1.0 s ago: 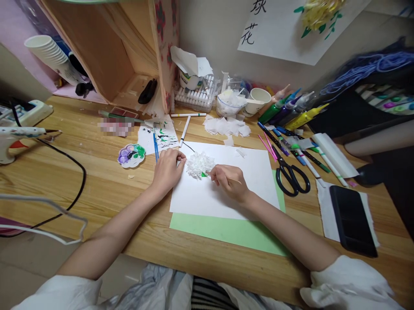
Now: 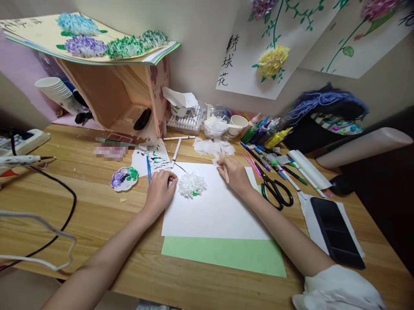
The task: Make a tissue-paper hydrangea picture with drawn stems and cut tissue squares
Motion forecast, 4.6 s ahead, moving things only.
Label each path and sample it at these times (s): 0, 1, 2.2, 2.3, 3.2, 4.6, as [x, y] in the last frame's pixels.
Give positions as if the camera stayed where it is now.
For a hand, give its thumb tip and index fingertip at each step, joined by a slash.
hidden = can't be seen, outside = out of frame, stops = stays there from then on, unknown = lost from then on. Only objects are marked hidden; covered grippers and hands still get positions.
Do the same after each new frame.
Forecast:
wooden pencil: [225, 171] [230, 200] [201, 184] [206, 187] [198, 180] [204, 178]
white tissue square: [217, 160] [198, 197] hidden hidden hidden hidden
left hand: [175, 179]/[177, 181] [194, 200]/[193, 202] [177, 185]/[178, 182] stops
right hand: [220, 167]/[219, 167] [235, 191]/[218, 203] [190, 179]/[197, 196] [197, 178]/[200, 198] [188, 170]/[195, 192] [195, 168]/[195, 189]

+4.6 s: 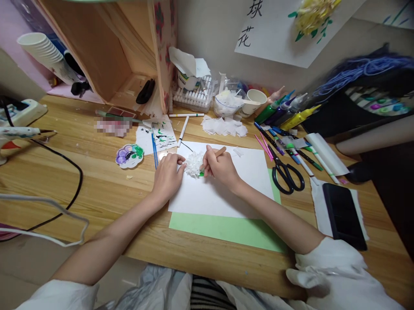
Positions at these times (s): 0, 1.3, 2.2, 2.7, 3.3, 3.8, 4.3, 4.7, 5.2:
wooden pencil: [214, 158] [223, 184] [221, 188] [211, 169] [217, 177] [210, 165] [245, 159] [258, 157] [251, 191]
white tissue square: [239, 152] [203, 182] hidden hidden hidden hidden hidden hidden hidden
white tissue square: hidden hidden hidden hidden hidden hidden hidden [207, 118] [208, 179]
left hand: [184, 164]/[184, 162] [200, 186]/[196, 189] [190, 186]/[182, 179] [190, 188]/[182, 179] [190, 188]/[182, 179] [190, 188]/[182, 180] [201, 128]/[198, 126] [206, 116]/[204, 118] [207, 176]/[205, 178]
right hand: [205, 146]/[203, 168] [212, 188]/[214, 186] [215, 183]/[209, 192] [204, 156]/[203, 176] [211, 168]/[211, 186] [200, 157]/[205, 180] [253, 149]/[239, 157] [259, 149]/[245, 153] [255, 186]/[235, 195]

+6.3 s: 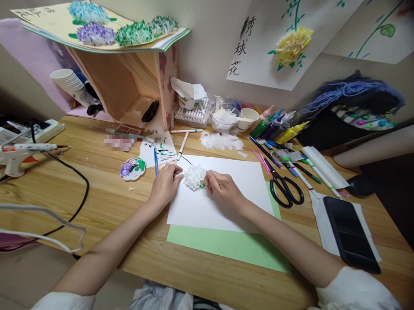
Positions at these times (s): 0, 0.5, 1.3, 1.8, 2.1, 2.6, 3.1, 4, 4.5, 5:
wooden pencil: [216, 181] [219, 181] [235, 170] [246, 178] [247, 178] [249, 193] [232, 192] [236, 179] [226, 180] [239, 171]
white tissue square: hidden hidden hidden [205, 133] [207, 134] [214, 188] hidden hidden hidden hidden
left hand: [182, 175]/[181, 172] [182, 175]/[182, 172] [180, 173]/[182, 173] [206, 138]/[203, 140] [208, 134]/[205, 136] [211, 186]/[207, 188] [207, 175]/[203, 177] [181, 175]/[182, 175] stops
right hand: [208, 174]/[207, 189] [214, 170]/[212, 187] [229, 158]/[225, 175] [250, 165]/[239, 179] [252, 166]/[240, 179] [252, 181]/[238, 198] [227, 184]/[222, 196] [229, 169]/[227, 186] [218, 173]/[221, 187] [230, 162]/[232, 181]

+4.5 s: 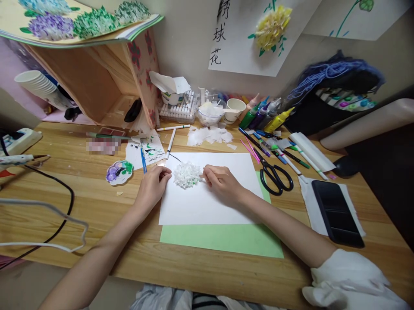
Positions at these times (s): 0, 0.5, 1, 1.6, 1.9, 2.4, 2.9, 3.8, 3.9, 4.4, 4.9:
wooden pencil: [215, 176] [225, 166] [237, 166] [237, 166] [238, 167] [235, 184] [219, 187] [218, 183] [218, 183] [217, 183] [213, 179]
white tissue square: hidden hidden hidden [196, 134] [207, 132] [200, 184] hidden hidden hidden hidden hidden
left hand: [170, 174]/[171, 174] [169, 175]/[171, 175] [194, 139]/[191, 137] [198, 129]/[195, 132] [207, 129]/[203, 134] [195, 184]/[194, 185] [194, 179]/[193, 176] [171, 169]/[173, 168] stops
right hand: [206, 170]/[210, 183] [215, 157]/[219, 176] [241, 153]/[232, 169] [244, 154]/[232, 170] [243, 155]/[232, 170] [234, 173]/[225, 189] [213, 182]/[211, 194] [212, 177]/[213, 191] [210, 177]/[213, 191] [210, 177]/[211, 189] [204, 173]/[206, 186]

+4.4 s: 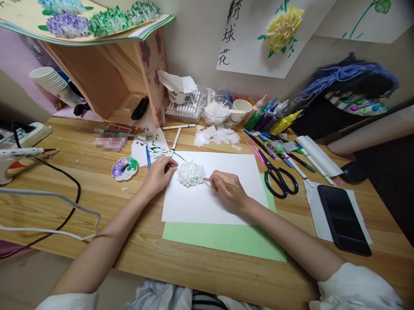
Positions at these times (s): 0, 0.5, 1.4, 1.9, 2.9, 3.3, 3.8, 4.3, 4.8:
wooden pencil: [221, 183] [217, 179] [242, 171] [244, 171] [228, 191] [228, 192] [221, 192] [222, 188] [218, 179]
white tissue square: hidden hidden hidden [194, 137] [207, 190] hidden hidden hidden hidden
left hand: [176, 167]/[177, 167] [176, 167]/[177, 167] [195, 142]/[192, 143] [194, 137]/[193, 139] [204, 185]/[205, 184] [201, 178]/[200, 179] [197, 176]/[197, 176] [199, 176]/[198, 176] [173, 168]/[179, 163]
right hand: [214, 176]/[214, 188] [208, 172]/[209, 186] [244, 160]/[236, 175] [247, 159]/[237, 175] [222, 187]/[221, 199] [222, 187]/[221, 199] [214, 192]/[212, 196] [214, 186]/[212, 191] [209, 175]/[214, 185]

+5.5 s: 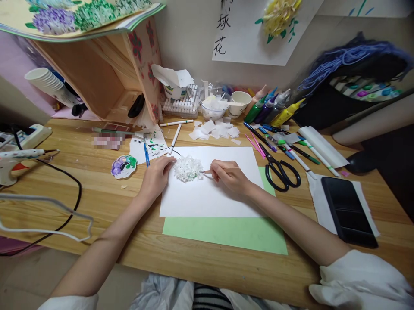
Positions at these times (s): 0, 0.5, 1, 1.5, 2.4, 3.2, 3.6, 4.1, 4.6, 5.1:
wooden pencil: [219, 171] [214, 169] [228, 164] [236, 161] [238, 177] [218, 184] [209, 172] [213, 178] [207, 169] [212, 173]
white tissue square: hidden hidden hidden [193, 131] [201, 183] [198, 174] hidden hidden hidden hidden
left hand: [172, 165]/[178, 162] [172, 165]/[178, 163] [171, 165]/[177, 163] [191, 134]/[190, 133] [194, 182]/[195, 184] [170, 162]/[172, 159] [170, 163]/[173, 162] stops
right hand: [213, 165]/[219, 181] [208, 162]/[211, 178] [217, 156]/[220, 174] [234, 150]/[229, 167] [237, 166]/[228, 183] [210, 181]/[210, 190] [200, 169]/[209, 180] [204, 175]/[208, 185] [196, 164]/[205, 177] [205, 169]/[211, 182]

